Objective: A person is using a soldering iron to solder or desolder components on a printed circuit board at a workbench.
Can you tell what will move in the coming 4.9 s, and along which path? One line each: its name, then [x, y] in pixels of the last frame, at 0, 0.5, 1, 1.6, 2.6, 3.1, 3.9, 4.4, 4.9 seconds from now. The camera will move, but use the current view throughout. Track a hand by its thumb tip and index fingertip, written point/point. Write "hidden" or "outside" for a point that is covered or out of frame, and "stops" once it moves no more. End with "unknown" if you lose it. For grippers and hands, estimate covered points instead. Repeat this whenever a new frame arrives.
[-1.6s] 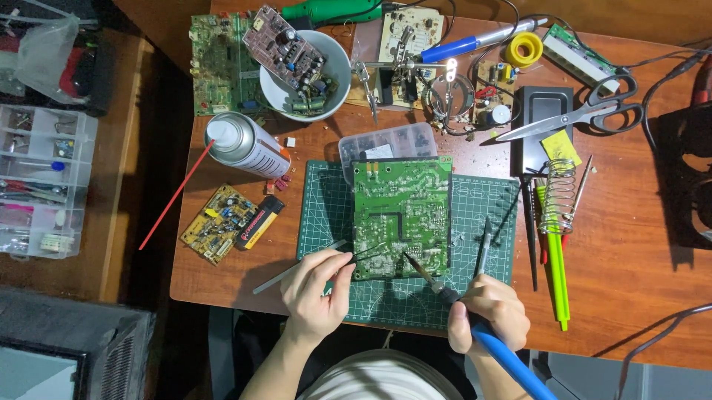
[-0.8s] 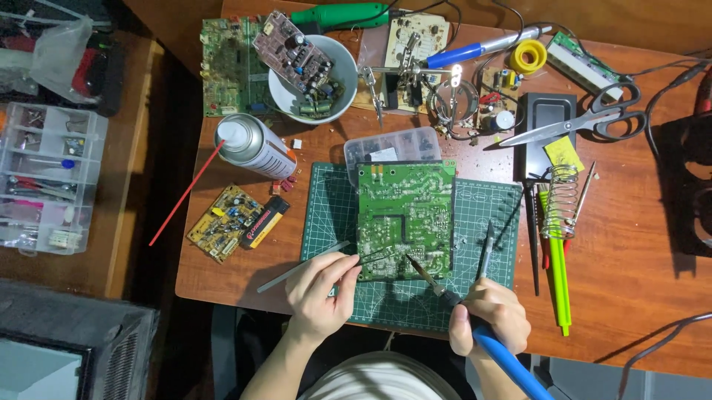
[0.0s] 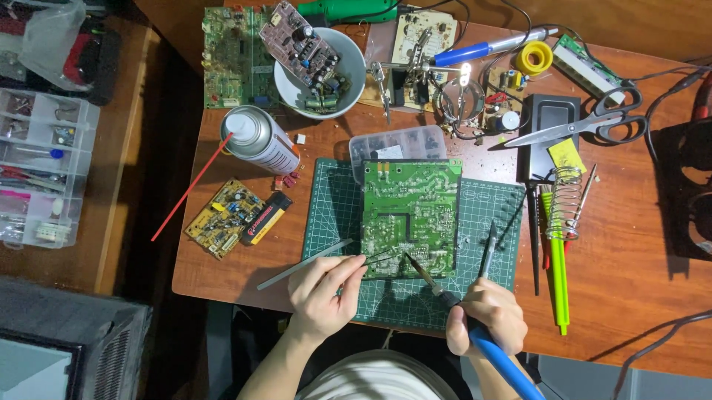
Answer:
blue-handled soldering iron with dark collar: [474, 331] [474, 332] [473, 329] [474, 328] [480, 326] [482, 327] [483, 324] stops
right hand: [456, 308]/[461, 313] [456, 311]/[458, 314] [457, 307]/[459, 313] [456, 307]/[460, 311] [462, 305]/[467, 310] [465, 305]/[469, 309] [469, 302]/[474, 306] [470, 297]/[473, 304] [473, 297]/[476, 304]

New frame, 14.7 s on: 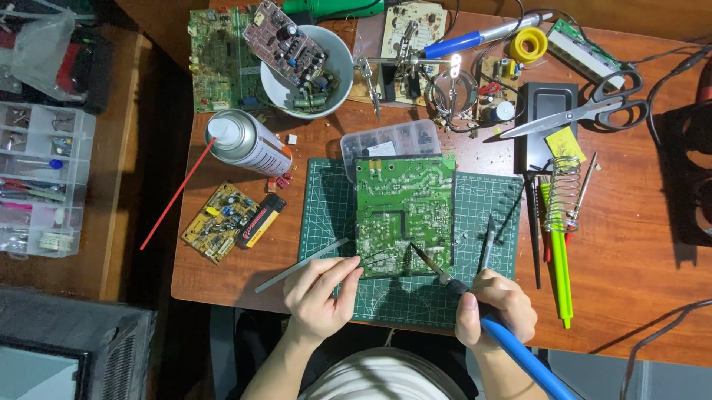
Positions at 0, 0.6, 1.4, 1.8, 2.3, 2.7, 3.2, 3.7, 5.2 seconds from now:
blue-handled soldering iron with dark collar: [485, 319] [484, 321] [487, 326] [485, 323] [484, 324] [486, 326] [486, 325] [489, 325] [472, 324]
right hand: [470, 295]/[475, 301] [468, 295]/[473, 301] [468, 299]/[470, 306] [464, 296]/[469, 304] [465, 297]/[470, 306] [468, 299]/[473, 308] [467, 297]/[473, 307] [473, 298]/[477, 307] [454, 302]/[459, 306]

